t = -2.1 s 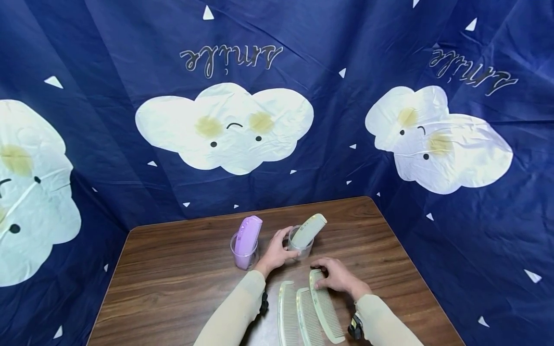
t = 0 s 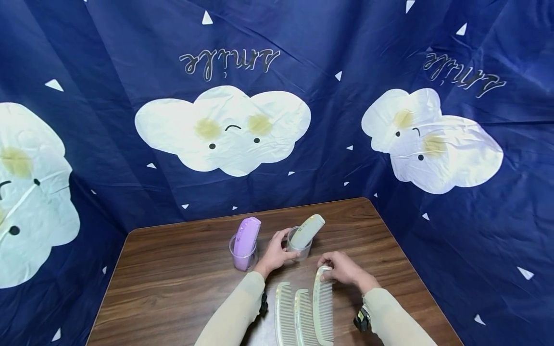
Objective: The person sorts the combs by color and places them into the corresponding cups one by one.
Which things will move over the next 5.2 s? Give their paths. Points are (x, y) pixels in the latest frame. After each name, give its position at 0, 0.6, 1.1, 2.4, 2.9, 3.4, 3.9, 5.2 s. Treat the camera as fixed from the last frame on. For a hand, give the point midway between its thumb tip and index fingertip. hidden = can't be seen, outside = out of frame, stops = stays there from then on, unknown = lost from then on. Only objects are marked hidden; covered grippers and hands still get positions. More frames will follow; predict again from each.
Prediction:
pale green comb: (323, 307) (324, 304) (323, 297) (319, 272) (316, 262) (315, 253) (314, 239) (308, 230)
right hand: (313, 276) (316, 274) (316, 269) (322, 253) (322, 246) (323, 238) (325, 226) (315, 215)

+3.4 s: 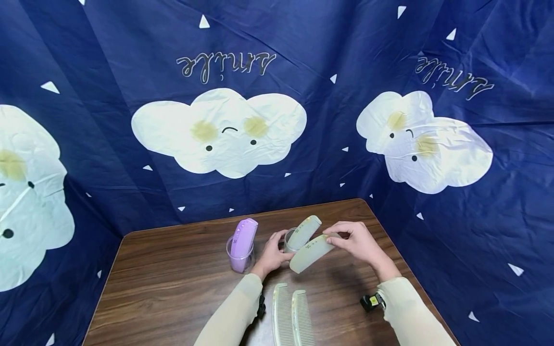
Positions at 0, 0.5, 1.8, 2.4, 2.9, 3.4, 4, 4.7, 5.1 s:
pale green comb: (312, 253) (311, 239) (305, 230) (304, 235) stops
right hand: (319, 238) (322, 226) (312, 215) (308, 219) (301, 221) (302, 221) (304, 219) (305, 225) (303, 236)

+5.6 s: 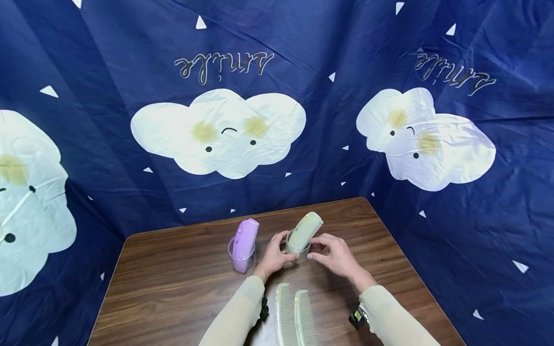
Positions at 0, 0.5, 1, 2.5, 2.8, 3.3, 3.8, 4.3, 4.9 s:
right hand: (302, 251) (298, 260) (297, 271) (295, 296) (294, 298) (294, 303) (293, 304) (297, 304) (297, 300)

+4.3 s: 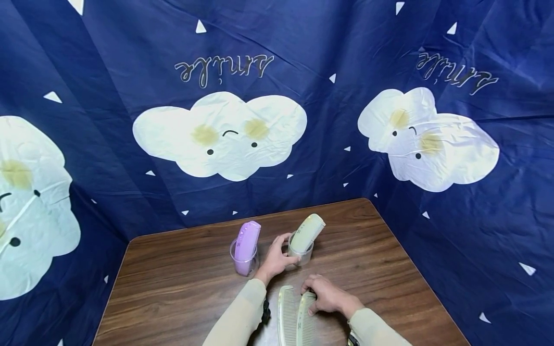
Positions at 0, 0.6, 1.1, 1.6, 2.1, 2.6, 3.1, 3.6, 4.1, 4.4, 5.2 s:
pale green comb: (306, 325) (305, 325) (304, 323) (303, 322) (303, 322) (304, 318) (307, 309) (309, 291) (311, 269) (310, 257) (313, 235)
right hand: (299, 307) (300, 303) (300, 300) (298, 298) (298, 298) (300, 294) (307, 283) (313, 266) (317, 247) (319, 236) (323, 217)

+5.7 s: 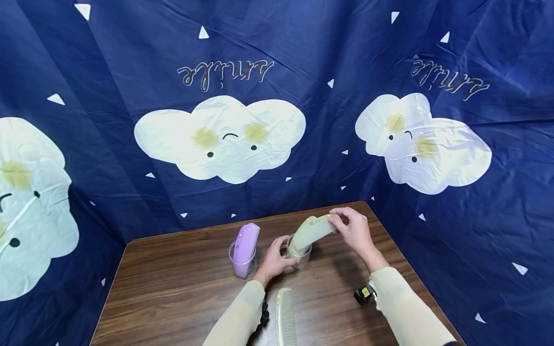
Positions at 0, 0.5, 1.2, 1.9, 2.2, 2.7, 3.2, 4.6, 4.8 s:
right hand: (323, 217) (316, 220) (308, 223) (305, 223) (307, 223) (310, 222) (313, 224) (300, 264) (297, 269)

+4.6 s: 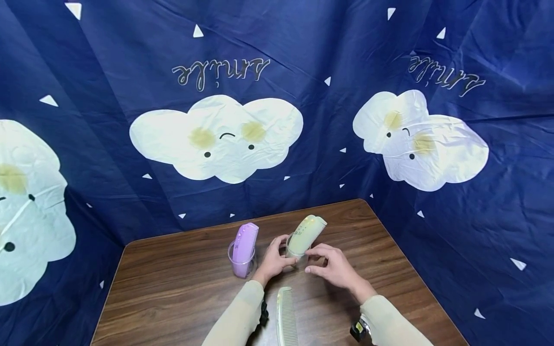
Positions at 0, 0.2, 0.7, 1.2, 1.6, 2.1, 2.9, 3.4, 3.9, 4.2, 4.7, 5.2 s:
right hand: (299, 263) (296, 268) (289, 281) (285, 289) (283, 292) (280, 293) (278, 300) (277, 303) (279, 306) (281, 303) (286, 297) (291, 294)

